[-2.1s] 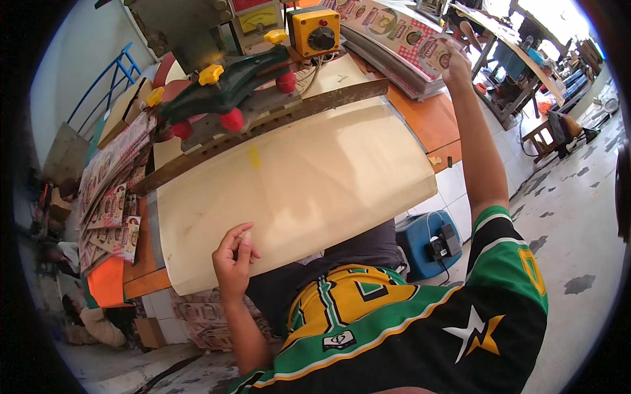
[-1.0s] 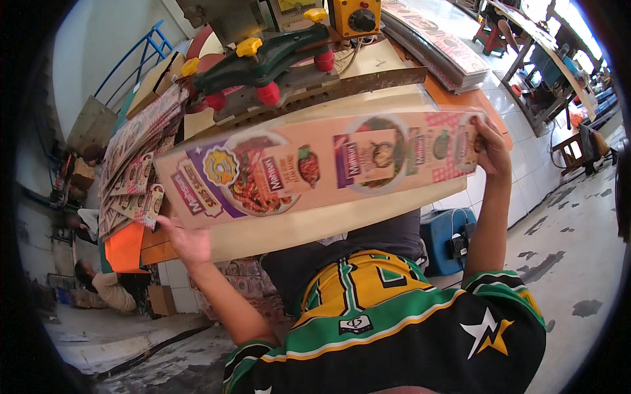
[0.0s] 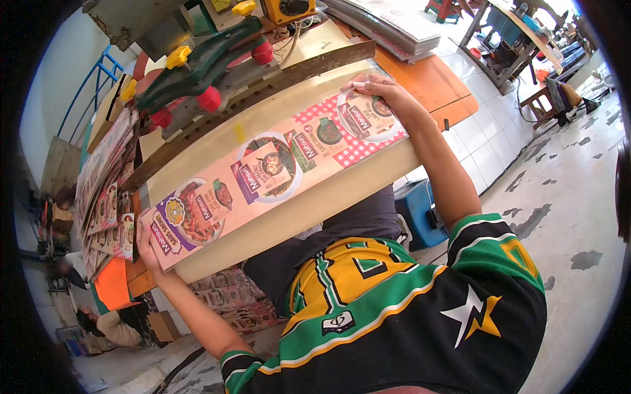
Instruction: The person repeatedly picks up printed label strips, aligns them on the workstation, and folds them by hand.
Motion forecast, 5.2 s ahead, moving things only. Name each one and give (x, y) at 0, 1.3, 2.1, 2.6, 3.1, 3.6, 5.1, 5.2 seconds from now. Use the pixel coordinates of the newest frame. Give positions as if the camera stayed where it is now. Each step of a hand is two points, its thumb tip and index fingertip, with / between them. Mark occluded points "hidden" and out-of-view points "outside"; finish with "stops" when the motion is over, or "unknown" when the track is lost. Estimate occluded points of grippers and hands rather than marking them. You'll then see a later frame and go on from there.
pink printed label strip: (266, 169) (260, 175) (251, 171) (256, 152) (253, 152) (251, 144) (245, 142) (245, 141)
left hand: (146, 223)/(149, 208) (141, 217)/(150, 212) (126, 233)/(135, 225) (164, 226)/(165, 222) (161, 216)/(158, 204) (160, 205)/(159, 194) (152, 202)/(153, 199) (152, 202)/(153, 199)
right hand: (360, 85)/(348, 88) (366, 77)/(355, 84) (395, 70)/(384, 76) (383, 101)/(374, 95) (365, 100)/(363, 93) (359, 90)/(357, 85) (352, 88)/(350, 82) (352, 88)/(350, 82)

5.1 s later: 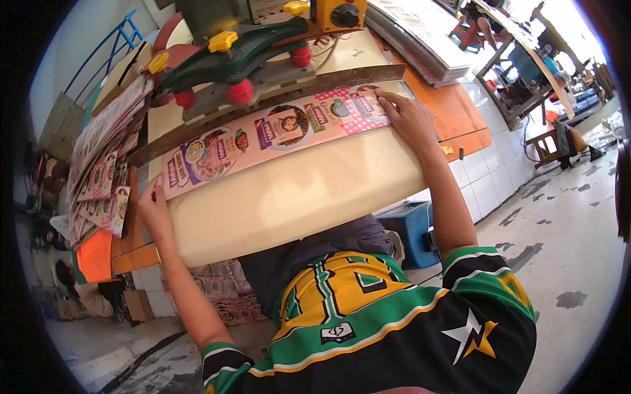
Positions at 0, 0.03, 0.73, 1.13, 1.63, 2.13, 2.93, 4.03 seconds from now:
left hand: (158, 179)/(159, 176) (158, 179)/(158, 176) (163, 177)/(163, 174) (164, 176)/(164, 173) (161, 178)/(162, 175) (163, 176)/(163, 174) (167, 195)/(167, 188) (168, 195)/(167, 187)
right hand: (383, 101)/(380, 95) (383, 101)/(381, 95) (388, 99)/(386, 92) (388, 99)/(387, 91) (385, 100)/(385, 94) (387, 99)/(385, 95) (393, 111)/(389, 103) (395, 111)/(390, 103)

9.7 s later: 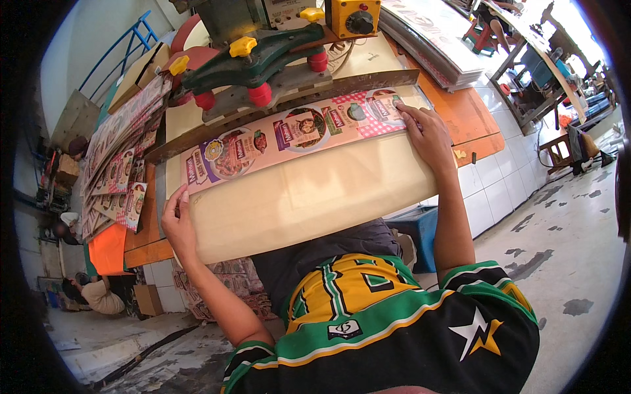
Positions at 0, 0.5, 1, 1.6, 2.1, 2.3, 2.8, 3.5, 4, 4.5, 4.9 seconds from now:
left hand: (185, 194)/(184, 188) (184, 195)/(184, 189) (184, 194)/(183, 187) (185, 186)/(180, 177) (186, 172)/(184, 159) stops
right hand: (407, 115)/(402, 106) (406, 115)/(402, 106) (406, 116)/(401, 106) (406, 113)/(402, 104) (399, 100)/(395, 94) (399, 99)/(395, 95) (398, 99)/(395, 94) (399, 100)/(395, 92) (400, 100)/(395, 92) (402, 99)/(398, 86) (404, 98)/(403, 80)

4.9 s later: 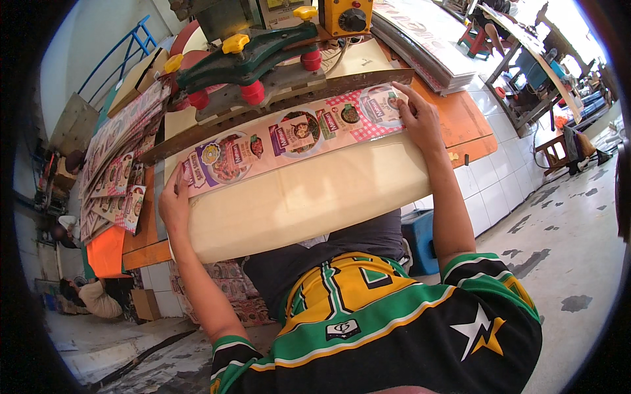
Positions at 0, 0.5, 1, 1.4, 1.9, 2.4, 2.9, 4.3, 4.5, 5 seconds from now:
pink printed label strip: (282, 138) (282, 138) (284, 142) (289, 138) (294, 133) (294, 133) (293, 135) (296, 136) (295, 138) (294, 142)
left hand: (185, 175)/(180, 163) (184, 175)/(178, 164) (179, 177)/(176, 167) (179, 179)/(174, 167) (173, 179)/(156, 165) (166, 184)/(141, 172) (164, 183)/(136, 174) (180, 178)/(161, 161) (178, 178)/(161, 161) (168, 174)/(158, 163)
right hand: (398, 101)/(397, 84) (400, 101)/(400, 83) (401, 100)/(401, 86) (413, 95)/(411, 85) (437, 111)/(420, 93) unknown

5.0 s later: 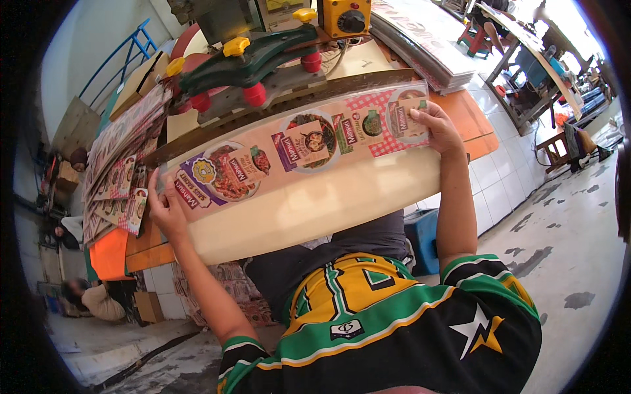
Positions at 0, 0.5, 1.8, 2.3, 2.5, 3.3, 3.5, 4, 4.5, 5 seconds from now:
pink printed label strip: (288, 149) (288, 149) (286, 160) (299, 242) (278, 258) (290, 257) (296, 255) (281, 267) stops
left hand: (168, 180)/(158, 169) (151, 185)/(147, 181) (170, 218)/(174, 219) (181, 264)/(187, 263) (211, 246)/(215, 241) (314, 185)/(314, 185) (302, 190)/(305, 192) (290, 201)/(291, 205) (273, 197)/(274, 205) (229, 196)/(243, 212)
right hand: (416, 110)/(405, 104) (410, 116)/(398, 108) (415, 110)/(402, 105) (385, 146)/(371, 147) (351, 180)/(345, 177) (330, 220)/(324, 206) (325, 226)/(316, 215) (313, 234)/(308, 224) (306, 232)/(304, 225) (304, 234)/(301, 225)

